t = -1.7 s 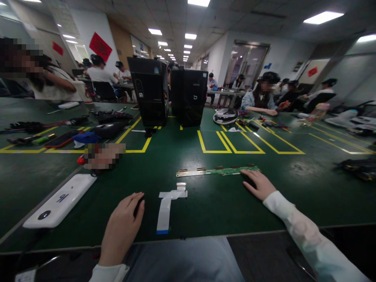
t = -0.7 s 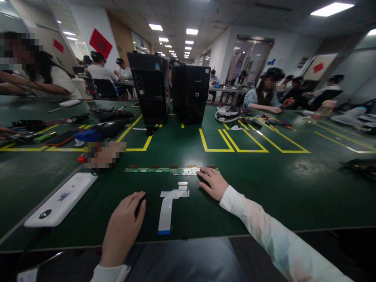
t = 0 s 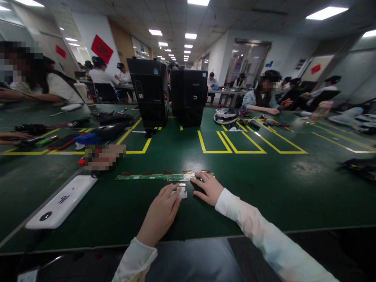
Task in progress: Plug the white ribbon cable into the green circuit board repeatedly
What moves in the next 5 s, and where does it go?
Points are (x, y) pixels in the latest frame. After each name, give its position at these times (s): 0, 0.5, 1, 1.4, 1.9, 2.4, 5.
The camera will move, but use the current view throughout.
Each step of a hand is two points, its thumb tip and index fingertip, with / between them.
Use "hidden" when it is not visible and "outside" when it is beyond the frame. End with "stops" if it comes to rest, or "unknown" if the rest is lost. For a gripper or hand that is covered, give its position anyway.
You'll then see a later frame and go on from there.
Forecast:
long green circuit board: (166, 177) (166, 177) (165, 177) (165, 177) (165, 178) (166, 177) (313, 175)
white ribbon cable: (172, 202) (174, 199) (173, 198) (173, 198) (172, 200) (172, 199) (294, 173)
left hand: (180, 198)/(183, 189) (189, 199)/(189, 189) (190, 198)/(190, 188) (190, 197)/(189, 187) (196, 196)/(190, 185) (197, 194)/(190, 184) (155, 200)/(154, 193)
right hand: (193, 193)/(190, 179) (193, 193)/(190, 181) (194, 194)/(190, 181) (194, 194)/(190, 180) (195, 194)/(190, 181) (195, 195)/(190, 180) (306, 180)/(313, 180)

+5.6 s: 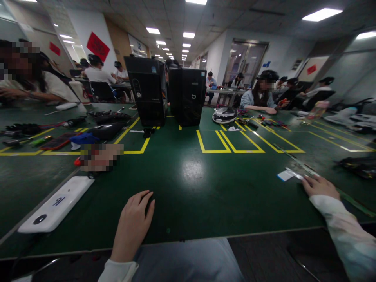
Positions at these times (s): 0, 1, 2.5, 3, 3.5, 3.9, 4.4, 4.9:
long green circuit board: (314, 175) (314, 175) (297, 169) (260, 166) (217, 162) (183, 173) (168, 178) (169, 178)
white ribbon cable: (288, 174) (172, 204) (167, 208) stops
left hand: (154, 201)/(153, 193) (153, 201)/(152, 193) (153, 202)/(153, 193) (154, 201)/(153, 193) (154, 201)/(153, 194) (154, 201)/(153, 193) (154, 202)/(152, 193) (164, 201)/(165, 191)
right hand: (301, 178)/(300, 178) (188, 200)/(181, 189) (303, 178)/(308, 180) (286, 182)/(282, 176) (242, 174)/(238, 166) (212, 182)/(206, 173) (197, 191)/(193, 179) (195, 191)/(192, 179)

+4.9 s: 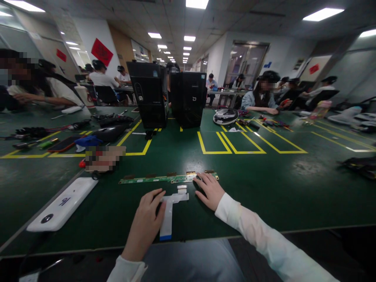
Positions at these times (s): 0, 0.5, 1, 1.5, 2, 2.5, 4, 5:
white ribbon cable: (169, 208) (173, 203) (175, 201) (176, 200) (175, 200) (175, 200) (176, 200) (176, 204)
left hand: (166, 201)/(166, 192) (191, 202)/(191, 191) (195, 201)/(193, 189) (194, 200)/(194, 190) (194, 200)/(194, 189) (194, 200)/(194, 189) (195, 199)/(194, 187) (162, 202)/(161, 191)
right hand: (196, 192)/(193, 179) (195, 193)/(192, 180) (194, 194)/(192, 180) (195, 194)/(192, 180) (195, 195)/(192, 180) (195, 194)/(192, 180) (196, 193)/(192, 179) (193, 201)/(187, 186)

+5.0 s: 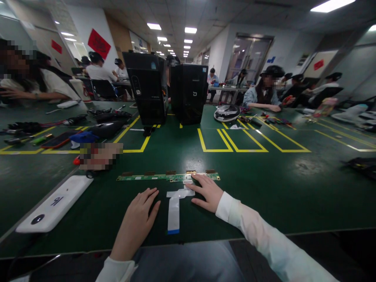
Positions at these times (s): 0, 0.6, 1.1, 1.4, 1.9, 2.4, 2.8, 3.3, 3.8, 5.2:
long green circuit board: (169, 177) (169, 176) (169, 176) (188, 178) (271, 171) (284, 161) (288, 158) stops
white ribbon cable: (175, 204) (176, 204) (176, 204) (199, 206) (281, 192) (277, 169) (275, 162) (275, 167) (229, 166) (161, 209)
right hand: (192, 201)/(186, 185) (192, 202)/(186, 184) (192, 202)/(185, 185) (213, 200)/(205, 187) (292, 193)/(285, 183) (288, 173)/(291, 172) (285, 168)/(293, 169) (285, 168)/(291, 170) (240, 171)/(239, 165) (269, 165)/(279, 164)

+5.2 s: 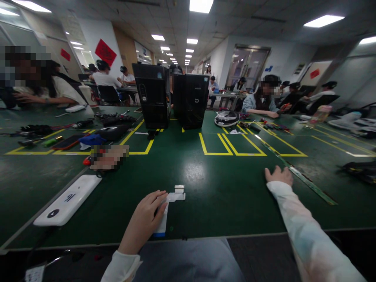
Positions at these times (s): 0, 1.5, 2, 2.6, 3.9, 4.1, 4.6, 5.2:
long green circuit board: (286, 163) (221, 168) (183, 171) (171, 175) stops
white ribbon cable: (166, 207) (167, 206) (166, 207) (167, 205) (178, 197) stops
left hand: (166, 203)/(169, 194) (167, 204)/(169, 195) (167, 204)/(168, 196) (172, 201)/(175, 192) (196, 198)/(194, 187) stops
right hand: (267, 168)/(276, 167) (245, 180)/(241, 172) (206, 185)/(203, 175) (196, 186)/(194, 176) (196, 190)/(192, 179) stops

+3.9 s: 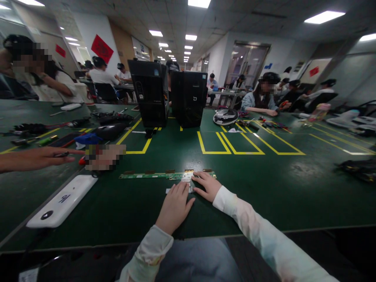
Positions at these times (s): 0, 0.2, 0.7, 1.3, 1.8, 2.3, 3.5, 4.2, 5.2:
long green circuit board: (168, 175) (168, 175) (168, 176) (168, 176) (168, 176) (167, 176) (294, 170) (294, 166) (294, 166)
white ribbon cable: (175, 197) (175, 196) (175, 196) (175, 196) (174, 199) (175, 198) (278, 172) (281, 174) (162, 202)
left hand: (194, 197)/(192, 186) (193, 198)/(192, 186) (194, 196)/(192, 185) (195, 198)/(192, 185) (154, 200)/(155, 191) (153, 201)/(155, 193) (154, 202)/(154, 192) (154, 202)/(154, 193) (152, 201)/(152, 190)
right hand: (194, 189)/(190, 178) (194, 190)/(190, 178) (194, 191)/(190, 178) (195, 191)/(191, 178) (195, 188)/(191, 177) (187, 195)/(183, 183) (293, 178)/(296, 176) (290, 177)/(296, 176) (179, 203)/(175, 189)

